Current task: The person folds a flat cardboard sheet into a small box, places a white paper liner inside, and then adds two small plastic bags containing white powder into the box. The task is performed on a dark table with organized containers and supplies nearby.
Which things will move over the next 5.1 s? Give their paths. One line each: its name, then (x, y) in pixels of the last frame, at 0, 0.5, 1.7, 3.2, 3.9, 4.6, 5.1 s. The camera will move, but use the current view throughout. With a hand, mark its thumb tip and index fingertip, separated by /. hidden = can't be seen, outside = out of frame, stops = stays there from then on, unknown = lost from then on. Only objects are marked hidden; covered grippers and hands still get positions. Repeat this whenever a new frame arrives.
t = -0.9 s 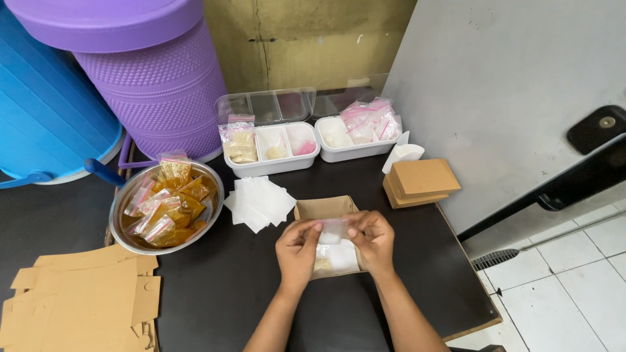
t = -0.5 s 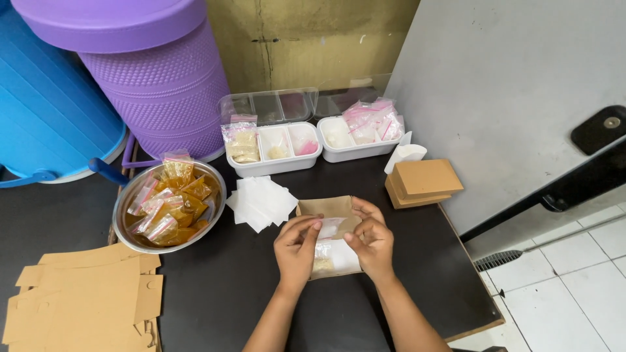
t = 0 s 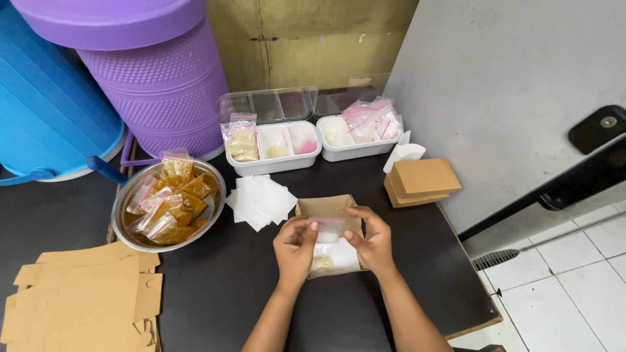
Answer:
small zip bag of white powder: (330, 231) (338, 237) (335, 224) (341, 239) stops
left hand: (316, 222)/(316, 219) (327, 227)/(327, 224) (323, 224)/(325, 220) (330, 231)/(330, 227) (329, 230)/(332, 230) (326, 228)/(329, 227) (337, 233)/(336, 227)
right hand: (340, 232)/(346, 208) (338, 231)/(341, 224) (329, 258)/(363, 192) (334, 230)/(337, 229) (331, 229)/(335, 229) (333, 230)/(335, 226) (338, 229)/(340, 228)

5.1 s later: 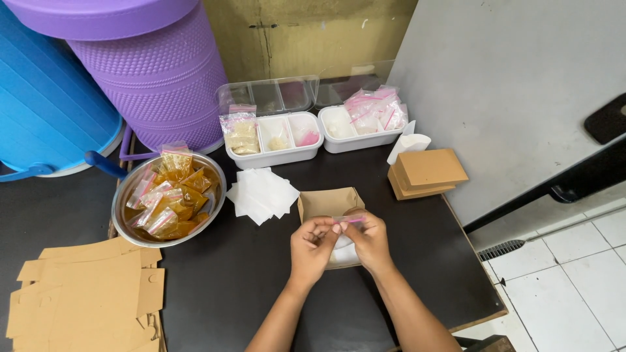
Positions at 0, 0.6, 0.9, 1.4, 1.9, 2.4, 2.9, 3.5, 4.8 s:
left hand: (339, 227)/(338, 221) (334, 224)/(338, 220) (333, 225)/(338, 223) (325, 223)/(330, 226) (321, 220)/(325, 223) (322, 223)/(326, 220) (340, 227)/(338, 221) (333, 222)/(335, 222) (333, 226)/(341, 229)

